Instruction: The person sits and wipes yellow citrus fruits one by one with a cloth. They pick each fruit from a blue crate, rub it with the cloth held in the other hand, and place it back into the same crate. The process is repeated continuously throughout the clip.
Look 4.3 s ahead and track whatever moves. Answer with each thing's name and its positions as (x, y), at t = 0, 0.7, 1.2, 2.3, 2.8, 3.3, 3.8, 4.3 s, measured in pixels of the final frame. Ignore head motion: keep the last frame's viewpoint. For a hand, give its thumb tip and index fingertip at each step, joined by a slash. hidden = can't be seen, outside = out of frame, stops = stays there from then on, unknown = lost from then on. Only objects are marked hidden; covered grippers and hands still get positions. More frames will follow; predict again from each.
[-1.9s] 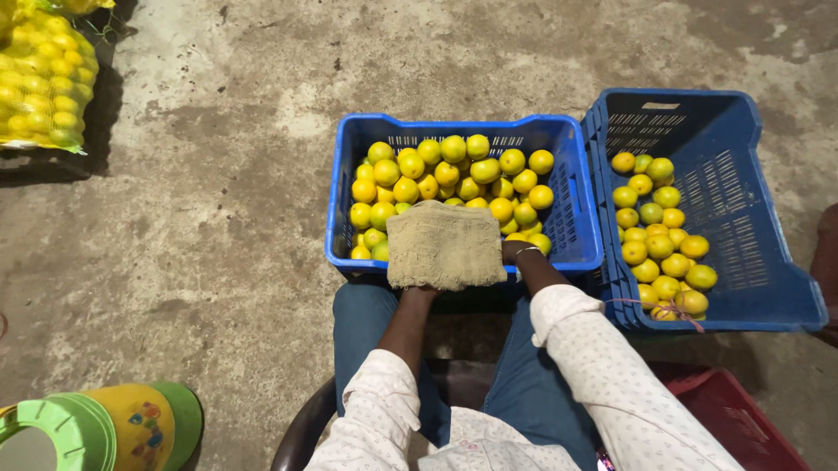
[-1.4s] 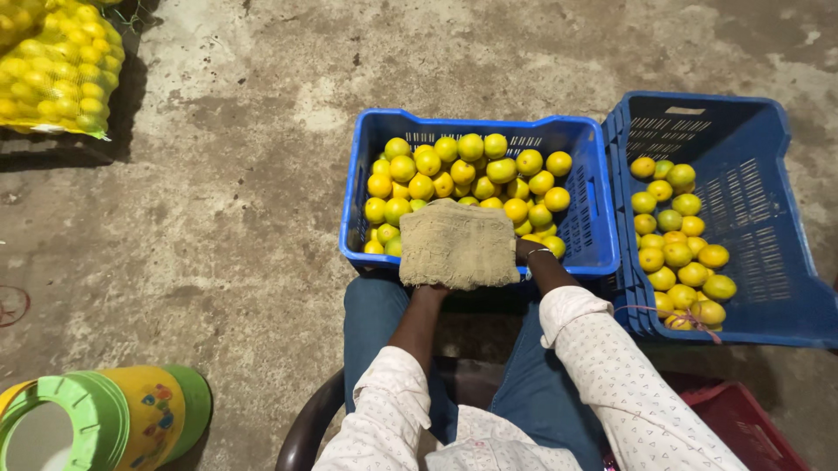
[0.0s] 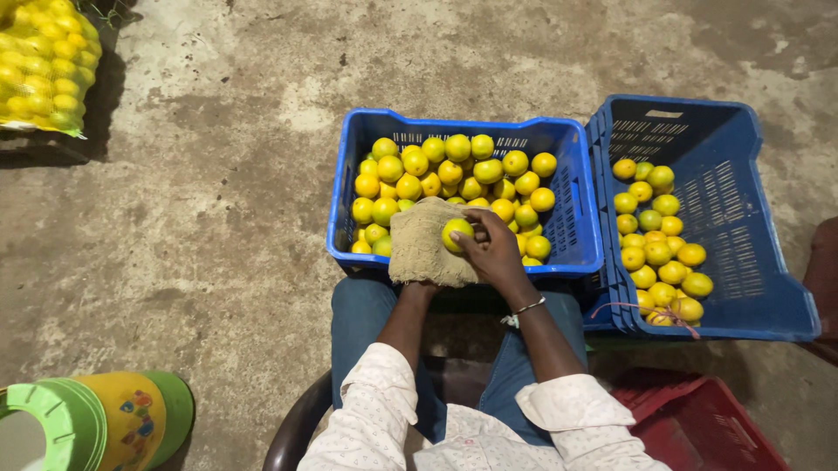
right hand: (455, 239)/(465, 216) (443, 263)/(447, 227) (446, 244)/(459, 215) (440, 249)/(454, 227) (445, 235)/(461, 212) (448, 243)/(466, 219) (449, 245)/(468, 211) (446, 253)/(462, 230)

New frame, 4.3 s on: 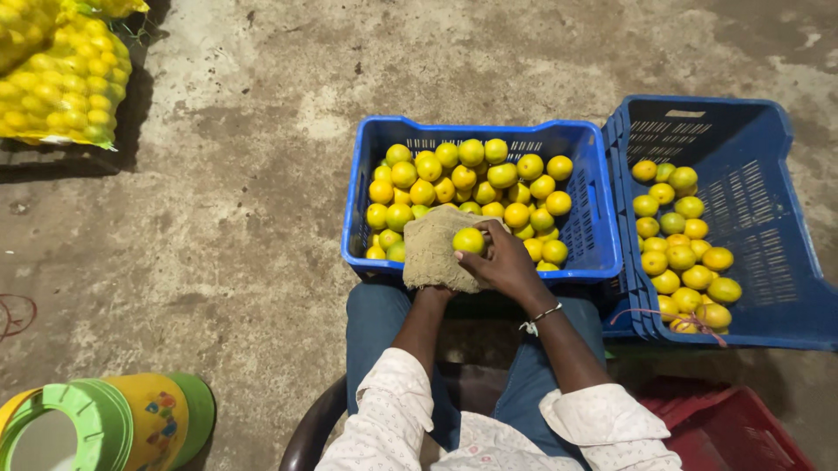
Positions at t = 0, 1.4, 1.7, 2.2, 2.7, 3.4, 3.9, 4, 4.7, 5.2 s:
yellow-green citrus fruit: (469, 242) (486, 239) (489, 238) (471, 251) (479, 251) (468, 247) stops
left hand: (444, 227)/(460, 217) (453, 228)/(468, 214) (450, 230)/(466, 216) (460, 227)/(471, 212) (450, 226)/(465, 211) (450, 219)/(465, 207) (478, 228)/(484, 215) (455, 219)/(471, 208) (449, 221)/(464, 208) (439, 219)/(458, 209)
right hand: (457, 259)/(474, 235) (477, 255)/(491, 225) (471, 250)/(490, 228) (458, 262)/(474, 235) (467, 269)/(479, 244) (459, 260)/(474, 230) (456, 260)/(474, 237) (456, 261)/(469, 239) (458, 260)/(473, 235) (456, 254)/(476, 221)

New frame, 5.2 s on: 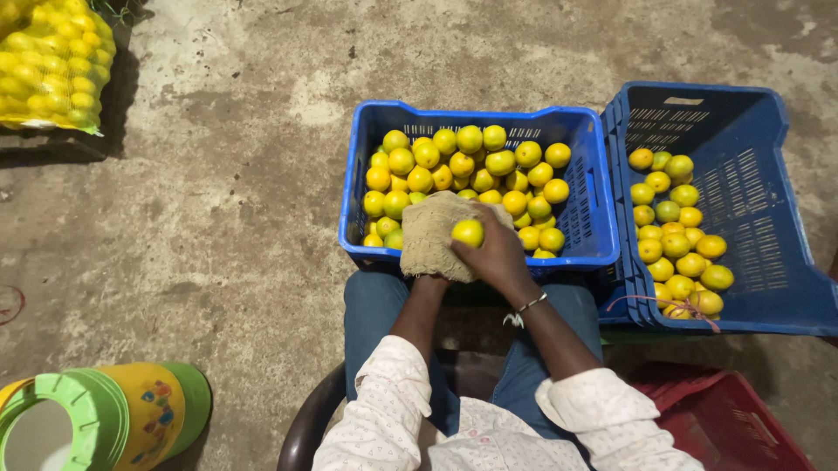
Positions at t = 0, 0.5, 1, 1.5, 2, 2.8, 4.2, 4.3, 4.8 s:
left hand: (434, 209)/(453, 199) (439, 208)/(457, 197) (467, 218)/(478, 206) (439, 212)/(460, 202) (433, 212)/(455, 200) (442, 211)/(456, 196) (442, 210)/(458, 199) (436, 211)/(455, 200) (432, 215)/(451, 201)
right hand: (451, 244)/(471, 210) (462, 228)/(484, 212) (452, 238)/(473, 218) (445, 248)/(457, 230) (456, 240)/(472, 214) (457, 234)/(491, 216) (455, 249)/(470, 223) (450, 254)/(464, 225) (464, 226)/(472, 210)

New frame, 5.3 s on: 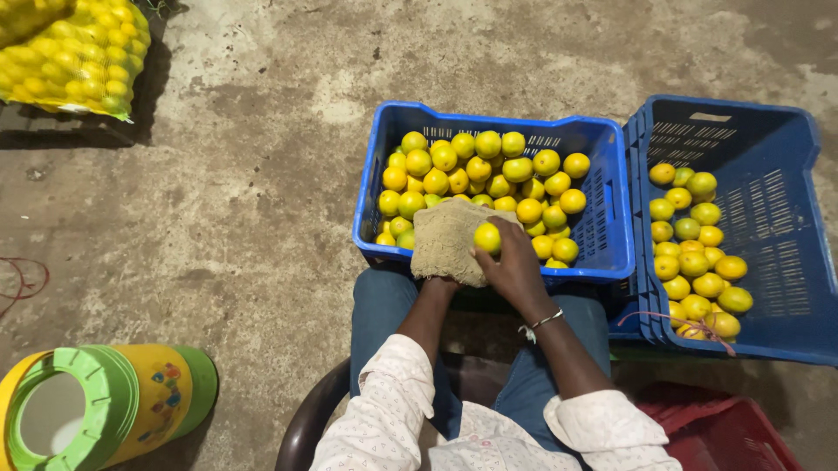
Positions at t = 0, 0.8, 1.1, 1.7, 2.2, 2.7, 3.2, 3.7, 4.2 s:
yellow citrus fruit: hidden hidden hidden hidden hidden (505, 211) (486, 235) (481, 227) (476, 240)
left hand: (452, 218)/(471, 206) (456, 222)/(469, 206) (458, 223)/(468, 207) (463, 227)/(467, 209) (468, 231)/(468, 210) (479, 234)/(476, 210) (482, 244)/(473, 218) (482, 245)/(475, 222) (495, 243)/(486, 227)
right hand: (473, 249)/(488, 218) (563, 228)/(570, 217) (498, 249)/(494, 239) (491, 238)/(487, 239) (491, 238)/(487, 231) (509, 211)/(513, 204) (473, 254)/(487, 223) (473, 251)/(487, 213) (470, 256)/(483, 223)

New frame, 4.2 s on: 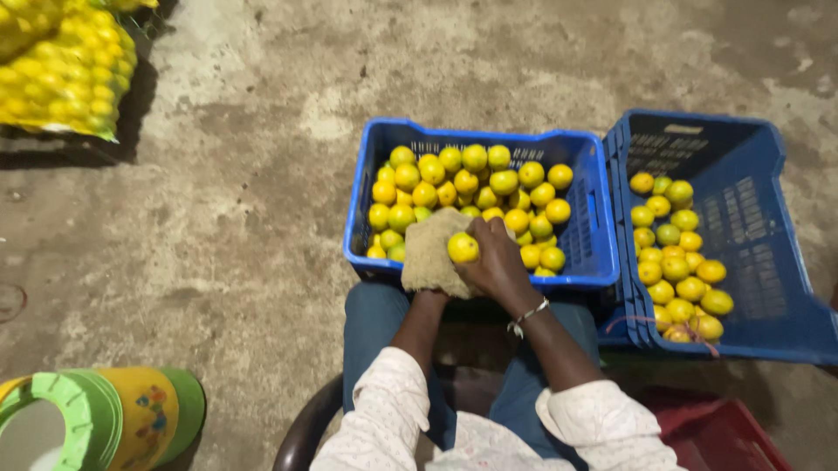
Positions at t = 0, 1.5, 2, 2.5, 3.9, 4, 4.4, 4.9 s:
left hand: (481, 249)/(472, 234) (451, 239)/(453, 222) (480, 245)/(473, 227) (440, 224)/(457, 213) (459, 228)/(467, 218) (465, 229)/(470, 217) (473, 245)/(464, 240) (436, 225)/(453, 214)

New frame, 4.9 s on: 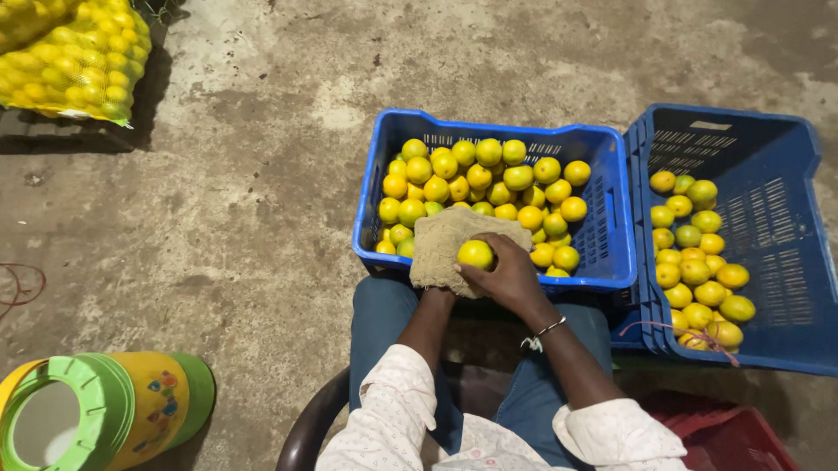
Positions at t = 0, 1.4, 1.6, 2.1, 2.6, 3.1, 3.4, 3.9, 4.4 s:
left hand: (446, 224)/(463, 213) (460, 226)/(471, 215) (456, 228)/(470, 218) (450, 223)/(470, 213) (439, 227)/(463, 214) (443, 227)/(462, 213) (455, 245)/(466, 215) (451, 226)/(462, 215) (445, 226)/(464, 215)
right hand: (462, 266)/(479, 236) (467, 263)/(488, 230) (462, 275)/(480, 246) (462, 267)/(480, 244) (458, 262)/(476, 234) (456, 266)/(476, 242) (460, 261)/(483, 232) (471, 250)/(487, 235) (463, 267)/(484, 238)

